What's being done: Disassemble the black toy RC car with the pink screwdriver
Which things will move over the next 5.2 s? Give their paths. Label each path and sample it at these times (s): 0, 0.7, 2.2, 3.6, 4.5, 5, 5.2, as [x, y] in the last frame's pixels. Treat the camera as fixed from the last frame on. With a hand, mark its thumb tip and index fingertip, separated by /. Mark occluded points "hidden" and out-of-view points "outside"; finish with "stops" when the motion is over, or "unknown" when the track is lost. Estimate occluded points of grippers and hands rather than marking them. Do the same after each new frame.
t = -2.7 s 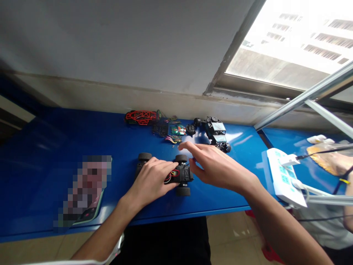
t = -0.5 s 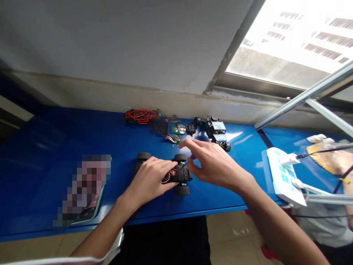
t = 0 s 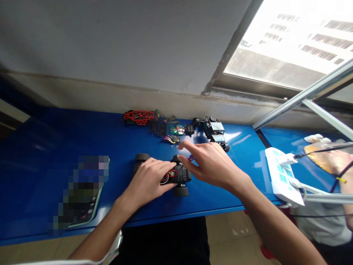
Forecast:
pink screwdriver: [191, 158] [192, 159] [201, 148] [190, 170] hidden hidden hidden
left hand: [173, 183]/[177, 168] [172, 183]/[176, 168] [169, 149]/[169, 149] [173, 184]/[175, 167] stops
right hand: [185, 157]/[181, 150] [183, 158]/[182, 150] [202, 145]/[200, 141] [180, 169]/[180, 171] [186, 176]/[177, 184] [185, 178]/[175, 181] [182, 179]/[177, 183]

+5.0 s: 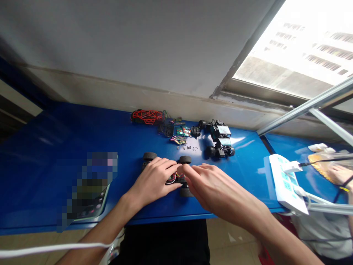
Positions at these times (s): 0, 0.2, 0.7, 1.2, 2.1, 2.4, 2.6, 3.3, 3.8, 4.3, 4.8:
pink screwdriver: hidden hidden [196, 174] [195, 175] [195, 176] [194, 175] [193, 174] [190, 170] [191, 170] stops
right hand: [195, 179]/[185, 181] [192, 179]/[187, 183] [189, 173]/[189, 163] [192, 179]/[193, 167] [191, 176]/[187, 175] [185, 170]/[186, 173] [190, 176]/[181, 173] [187, 169]/[189, 174] [188, 170]/[187, 172] [187, 174]/[183, 176] [188, 171]/[185, 169]

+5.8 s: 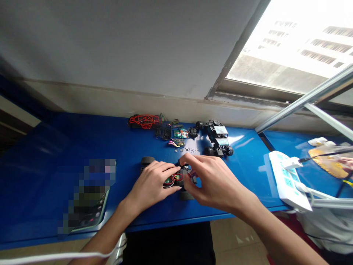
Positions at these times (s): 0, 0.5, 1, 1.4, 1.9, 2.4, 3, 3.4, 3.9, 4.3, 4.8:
pink screwdriver: [194, 174] [196, 173] [212, 169] [213, 157] [211, 157] [214, 158] [217, 157] [205, 158] [191, 161] hidden hidden
left hand: [178, 186]/[180, 170] [179, 187]/[180, 169] [182, 185]/[182, 168] [179, 161]/[179, 163] [178, 153]/[178, 152] [178, 153]/[179, 152] [179, 159]/[181, 157] [182, 192]/[182, 170] [180, 192]/[179, 174] [179, 190]/[176, 176] [180, 190]/[176, 177]
right hand: [186, 175]/[182, 168] [188, 172]/[182, 168] [208, 167]/[209, 166] [210, 154]/[213, 154] [209, 154]/[210, 153] [211, 154]/[212, 154] [214, 156]/[214, 157] [196, 158]/[197, 162] [184, 161]/[181, 157] [189, 170]/[166, 157] [184, 167]/[172, 164]

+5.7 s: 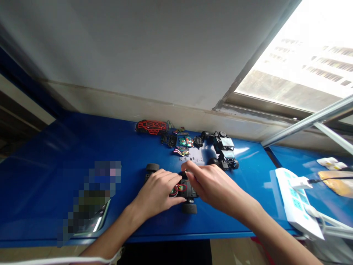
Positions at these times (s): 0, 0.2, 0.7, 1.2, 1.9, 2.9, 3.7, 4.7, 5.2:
pink screwdriver: hidden hidden [197, 170] [198, 180] [197, 176] hidden hidden hidden [195, 173]
right hand: [190, 175]/[186, 175] [194, 180]/[188, 183] [192, 171]/[197, 164] [195, 183]/[195, 174] [194, 179]/[192, 171] [194, 179]/[182, 172] [192, 175]/[183, 170] stops

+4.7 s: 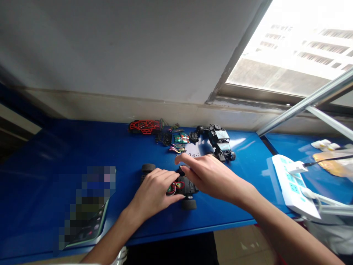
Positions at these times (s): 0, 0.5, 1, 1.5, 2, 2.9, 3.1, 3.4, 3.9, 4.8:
pink screwdriver: hidden [189, 169] [189, 170] [192, 170] [192, 170] [200, 168] [202, 168] [201, 169] [194, 173] [192, 172]
right hand: [185, 169]/[180, 166] [186, 171]/[180, 168] [183, 171]/[181, 165] [187, 171]/[182, 167] [189, 174]/[178, 161] [194, 169]/[186, 163] [196, 168]/[189, 163] [196, 171]/[187, 164] [187, 171]/[184, 169] [192, 173]/[182, 169]

